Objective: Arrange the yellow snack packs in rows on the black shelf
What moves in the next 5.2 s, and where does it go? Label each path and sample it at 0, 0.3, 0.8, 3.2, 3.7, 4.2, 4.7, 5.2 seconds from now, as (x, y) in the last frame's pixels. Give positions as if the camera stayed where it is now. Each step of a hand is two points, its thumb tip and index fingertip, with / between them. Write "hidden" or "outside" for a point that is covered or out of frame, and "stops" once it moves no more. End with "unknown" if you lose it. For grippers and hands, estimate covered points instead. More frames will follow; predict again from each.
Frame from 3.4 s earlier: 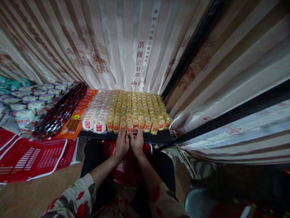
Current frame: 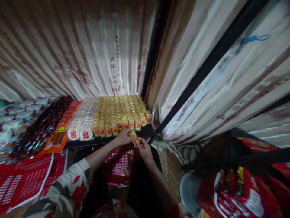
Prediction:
yellow snack pack: (133, 137) (147, 125) (151, 119) (148, 119) stops
yellow snack pack: hidden hidden hidden hidden hidden (120, 154) (123, 149) (142, 131)
left hand: (134, 137)/(134, 135) (146, 125)/(147, 122) (152, 121)/(151, 120) unknown
right hand: (137, 141)/(137, 138) (146, 137)/(149, 128) (147, 133)/(150, 123) unknown

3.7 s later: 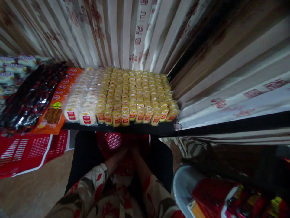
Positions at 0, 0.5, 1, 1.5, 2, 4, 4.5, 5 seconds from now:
yellow snack pack: hidden (126, 144) (132, 145) (162, 130) (176, 118) (172, 120) stops

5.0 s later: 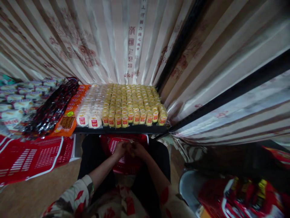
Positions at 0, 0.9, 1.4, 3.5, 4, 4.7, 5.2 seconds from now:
yellow snack pack: (133, 146) (133, 121) stops
yellow snack pack: hidden hidden hidden hidden hidden (137, 143) (142, 125)
left hand: (127, 148)/(130, 144) (130, 124)/(132, 117) (128, 128)/(132, 123) unknown

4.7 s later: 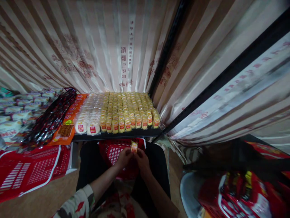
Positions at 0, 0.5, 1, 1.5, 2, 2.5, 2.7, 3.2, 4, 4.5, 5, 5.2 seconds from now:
yellow snack pack: (134, 147) (137, 128) (134, 125) (134, 125) (134, 125) (134, 122) stops
left hand: (135, 153)/(134, 151) (133, 139)/(133, 133) (130, 135)/(132, 130) (129, 133)/(131, 128) (130, 133)/(132, 127) (128, 134)/(131, 128) (120, 135)/(121, 130) (119, 130)/(120, 127) (128, 130)/(130, 127) (133, 134)/(137, 130) (134, 133)/(139, 128) (135, 131)/(139, 127)
right hand: (134, 153)/(135, 149) (138, 133)/(139, 128) (136, 129)/(136, 127) (136, 129)/(137, 126) (136, 129)/(136, 126) (137, 130)/(136, 126) (135, 130)/(134, 128) (133, 127)/(133, 127) (136, 127)/(133, 127) (146, 130)/(144, 125) (147, 128)/(145, 121) (148, 129)/(145, 122)

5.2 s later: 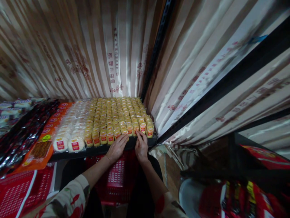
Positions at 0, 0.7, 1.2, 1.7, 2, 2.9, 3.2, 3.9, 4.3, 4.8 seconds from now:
left hand: (125, 144)/(130, 138) (130, 145)/(131, 135) (129, 146)/(130, 136) (126, 153)/(128, 145) (123, 151)/(125, 143) (112, 150)/(114, 141) (98, 149)/(98, 141) (97, 147)/(98, 139) (96, 147)/(95, 138) (104, 146)/(105, 138)
right hand: (139, 139)/(136, 131) (145, 137)/(153, 129) (145, 138)/(152, 130) (137, 148)/(135, 138) (128, 147)/(124, 138) (117, 138)/(121, 136) stops

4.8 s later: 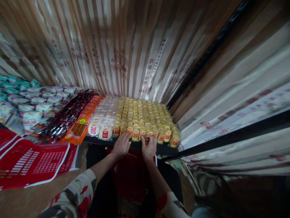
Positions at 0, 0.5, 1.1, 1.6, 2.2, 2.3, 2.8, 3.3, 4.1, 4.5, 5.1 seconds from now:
left hand: (130, 142)/(131, 135) (135, 144)/(137, 137) (145, 146)/(147, 140) (148, 149)/(154, 142) (151, 150)/(156, 142) (152, 150)/(157, 142) (156, 152)/(162, 146) (152, 163)/(158, 157) (124, 198)/(131, 193) (112, 177)/(120, 173) (91, 175)/(99, 173)
right hand: (143, 137)/(145, 138) (144, 137)/(146, 138) (150, 141)/(149, 137) (156, 147)/(154, 137) (161, 151)/(160, 139) (161, 150)/(160, 138) (172, 153)/(176, 142) (172, 149)/(177, 141) (144, 188)/(138, 185) (136, 194)/(132, 193) (110, 200)/(112, 193)

